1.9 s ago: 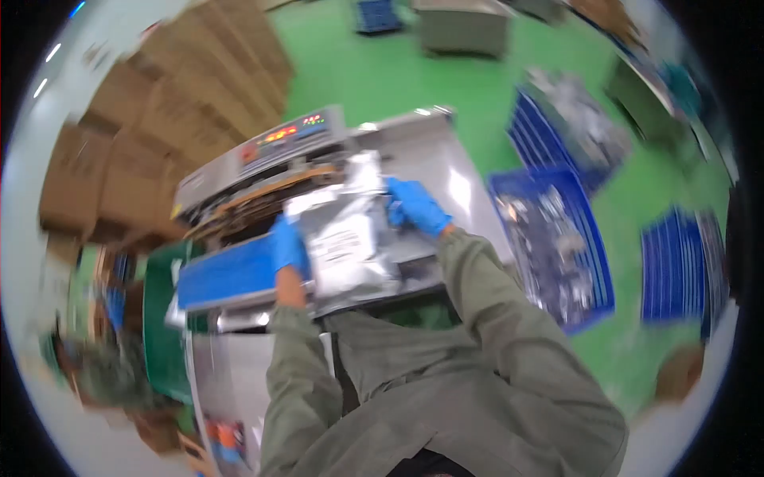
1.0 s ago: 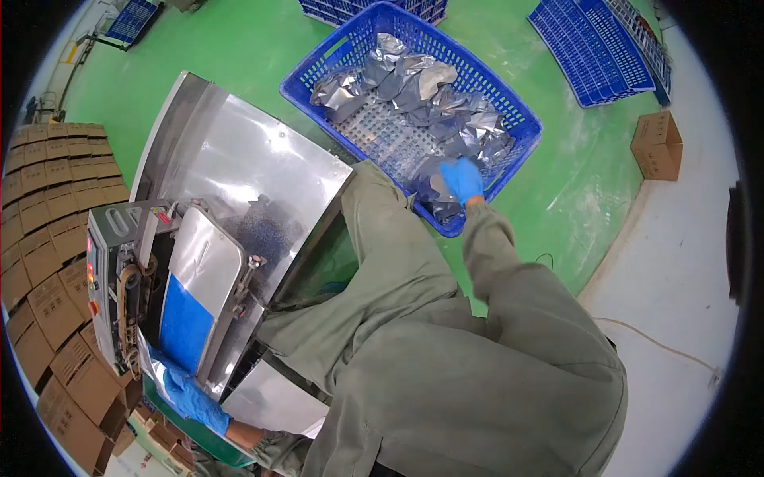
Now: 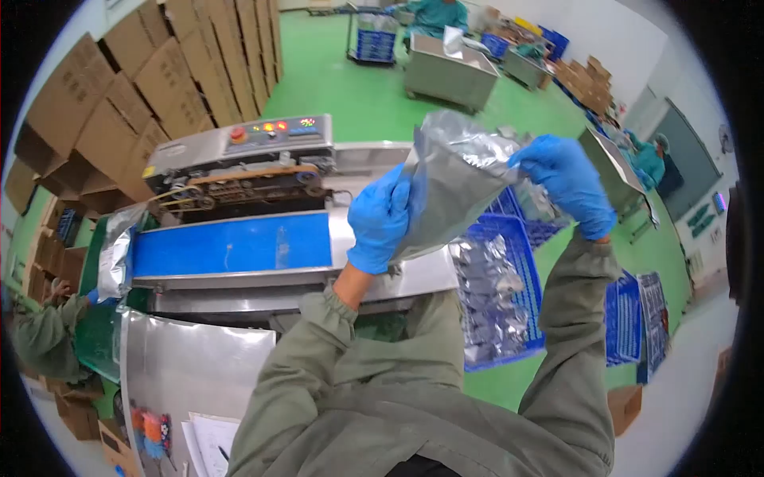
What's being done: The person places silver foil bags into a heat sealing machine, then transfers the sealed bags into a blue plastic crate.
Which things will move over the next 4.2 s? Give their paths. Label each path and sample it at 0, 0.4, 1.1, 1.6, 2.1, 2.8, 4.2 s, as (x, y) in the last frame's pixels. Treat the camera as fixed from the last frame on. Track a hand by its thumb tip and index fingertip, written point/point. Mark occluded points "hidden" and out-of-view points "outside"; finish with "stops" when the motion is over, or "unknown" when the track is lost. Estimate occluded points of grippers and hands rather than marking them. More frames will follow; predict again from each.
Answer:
silver foil bag: (454, 185) (392, 190) (382, 203) (342, 226) (321, 239) (319, 232) hidden
silver foil bag: hidden hidden hidden hidden (497, 329) (548, 279) (383, 194)
left hand: (409, 185)/(398, 166) (338, 185)/(332, 179) (328, 184)/(335, 189) (290, 198)/(295, 207) (271, 227)/(253, 211) (399, 208)/(399, 192) (323, 174)/(333, 183)
right hand: (525, 169)/(519, 159) (435, 189)/(435, 179) (426, 182)/(418, 193) (377, 195)/(375, 210) (501, 322)/(501, 326) (540, 287)/(543, 284) (423, 177)/(414, 188)

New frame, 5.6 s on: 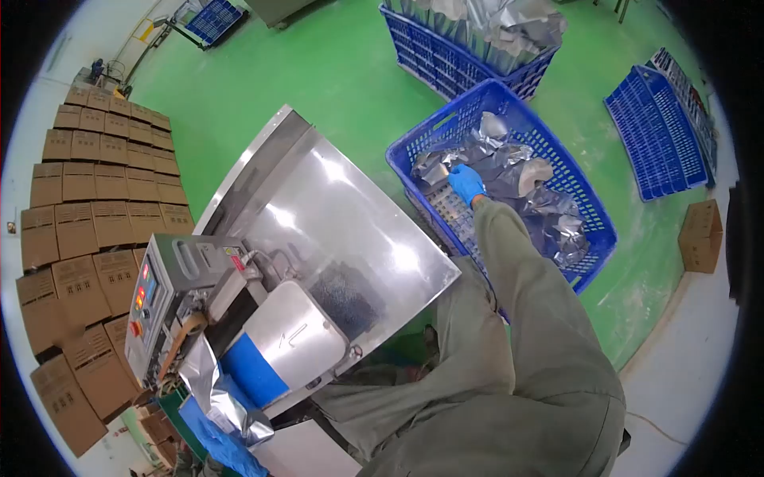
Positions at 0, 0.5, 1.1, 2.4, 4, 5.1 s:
silver foil bag: (221, 394) (192, 396) outside outside hidden hidden
silver foil bag: (434, 169) (440, 166) (393, 391) (226, 431) (229, 423) outside
silver foil bag: hidden hidden hidden hidden (553, 225) (251, 470)
left hand: (213, 422)/(198, 419) (226, 425)/(211, 424) (234, 400)/(219, 375) (190, 393)/(203, 377) (199, 437)/(189, 435) (187, 421)/(165, 371)
right hand: (444, 172)/(447, 173) (422, 170)/(427, 173) (201, 328)/(327, 196) (233, 328)/(238, 301) (547, 226)/(553, 230) unknown

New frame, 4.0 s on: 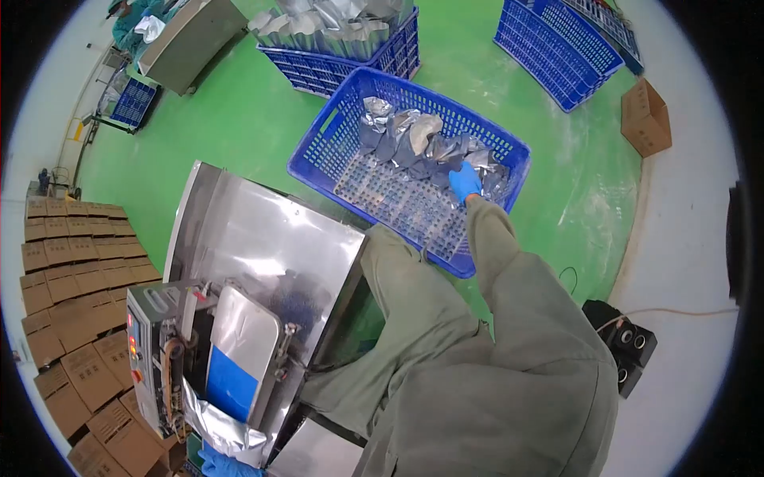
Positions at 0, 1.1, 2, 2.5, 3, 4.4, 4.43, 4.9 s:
silver foil bag: (221, 427) outside hidden hidden hidden hidden hidden hidden
silver foil bag: (451, 165) (245, 194) (206, 257) (208, 262) (214, 252) (262, 291) (262, 297) (238, 393)
left hand: (204, 451)/(198, 453) (147, 375)/(135, 346) (154, 421)/(146, 415) (134, 400)/(136, 394) (160, 420)/(153, 403) (187, 366)/(203, 362) (187, 370)/(204, 365) (211, 415)/(198, 414)
right hand: (443, 167)/(455, 169) (76, 342)/(76, 308) (172, 352)/(173, 343) (160, 359)/(165, 351) (169, 343)/(171, 331) (187, 320)/(206, 325) (189, 320)/(206, 326) (349, 167)/(360, 166)

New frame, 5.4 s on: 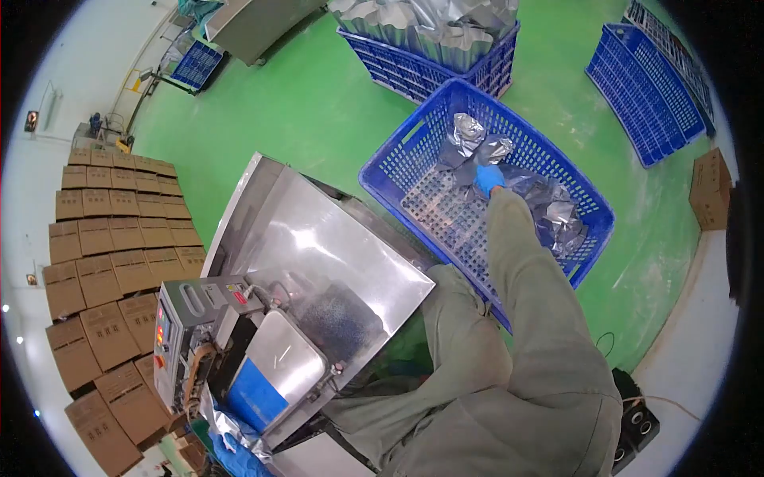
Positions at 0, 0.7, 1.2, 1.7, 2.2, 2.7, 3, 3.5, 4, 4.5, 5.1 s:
silver foil bag: (233, 429) (220, 440) (220, 440) hidden hidden hidden hidden hidden hidden hidden hidden
silver foil bag: (485, 161) (180, 461) (191, 464) (204, 445) (208, 411) (252, 410) (247, 412) (232, 419) (215, 405) (226, 439) (226, 439)
silver foil bag: (461, 141) (461, 141) (461, 141) (461, 141) (461, 141) (461, 141) (461, 141) (461, 141) (466, 140) (434, 215) (219, 380)
left hand: (226, 436)/(221, 436) (208, 419)/(189, 403) (201, 432)/(178, 429) (205, 418)/(190, 414) (186, 385)/(200, 379) (224, 372)/(243, 375) (220, 381)/(234, 374) (218, 432)/(213, 425) (230, 428)/(226, 430) (237, 423)/(231, 415) (147, 442)/(131, 430)
right hand: (477, 169)/(480, 176) (98, 453)/(86, 420) (195, 398)/(205, 389) (215, 362)/(227, 353) (209, 331)/(217, 315) (243, 344)/(257, 340) (232, 355)/(247, 352) (453, 172)/(461, 169) (458, 142)/(463, 147) (353, 190)/(371, 181) (154, 419)/(156, 409)

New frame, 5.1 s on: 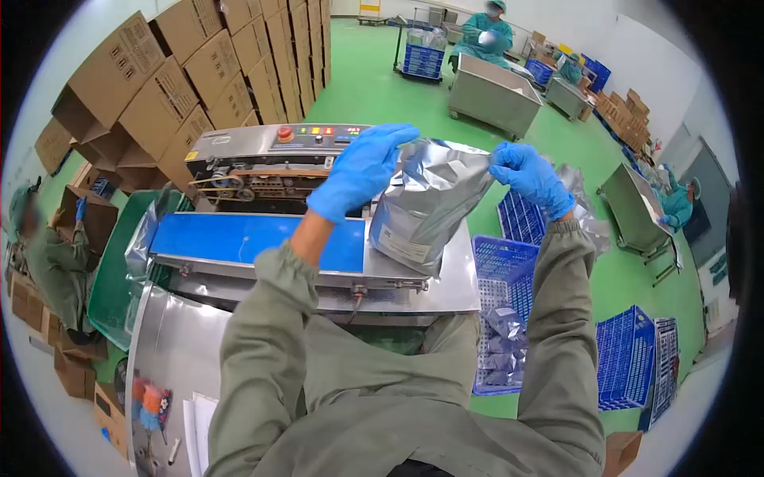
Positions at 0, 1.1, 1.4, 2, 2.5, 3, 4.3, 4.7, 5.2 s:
silver foil bag: (427, 205) (422, 209) (416, 215) (414, 225) (373, 242) (272, 236) (155, 231) (155, 231) hidden
silver foil bag: hidden hidden hidden hidden hidden (529, 329) (602, 233) (445, 217) (441, 206)
left hand: (400, 141)/(407, 124) (376, 187)/(378, 183) (376, 188)/(377, 209) (375, 190)/(386, 197) (335, 201)/(336, 219) (311, 233)/(297, 216) (455, 232)/(448, 205) (379, 186)/(380, 192) (377, 183)/(379, 194)
right hand: (496, 172)/(495, 173) (475, 204)/(471, 206) (475, 199)/(467, 206) (464, 198)/(453, 206) (419, 204)/(413, 216) (508, 299)/(507, 305) (598, 217)/(596, 221) (502, 194)/(500, 205) (466, 195)/(461, 199)

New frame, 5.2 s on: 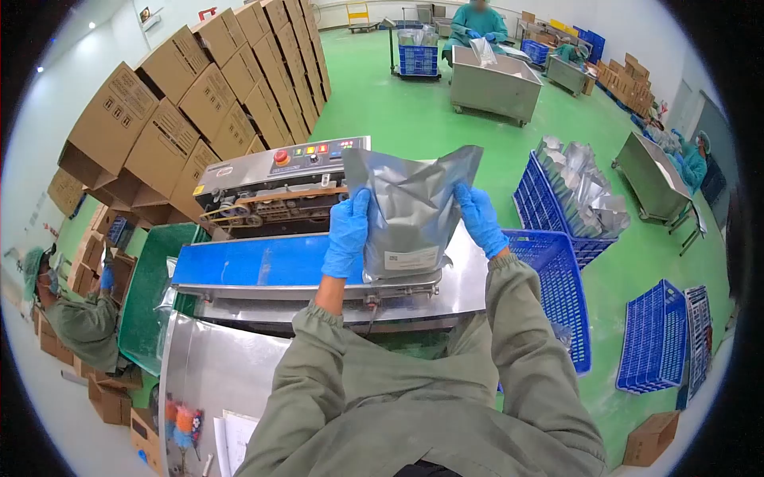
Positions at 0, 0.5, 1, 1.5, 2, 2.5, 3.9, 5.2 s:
silver foil bag: (409, 215) (405, 252) (380, 249) (322, 263) (335, 249) (227, 248) hidden hidden
silver foil bag: hidden hidden hidden (555, 333) (567, 313) (497, 187) (407, 253) (310, 262)
left hand: (364, 196)/(370, 206) (368, 220)/(376, 228) (315, 235)/(318, 239) (315, 251)/(300, 238) (364, 242)/(356, 233) (451, 191)/(440, 178) (362, 220)/(373, 225) (316, 243)/(297, 238)
right hand: (458, 194)/(455, 199) (454, 211)/(454, 229) (423, 216)/(420, 230) (557, 323)/(554, 336) (569, 297)/(567, 303) (551, 188)/(550, 204) (446, 214)/(442, 221) (555, 348)/(554, 354)

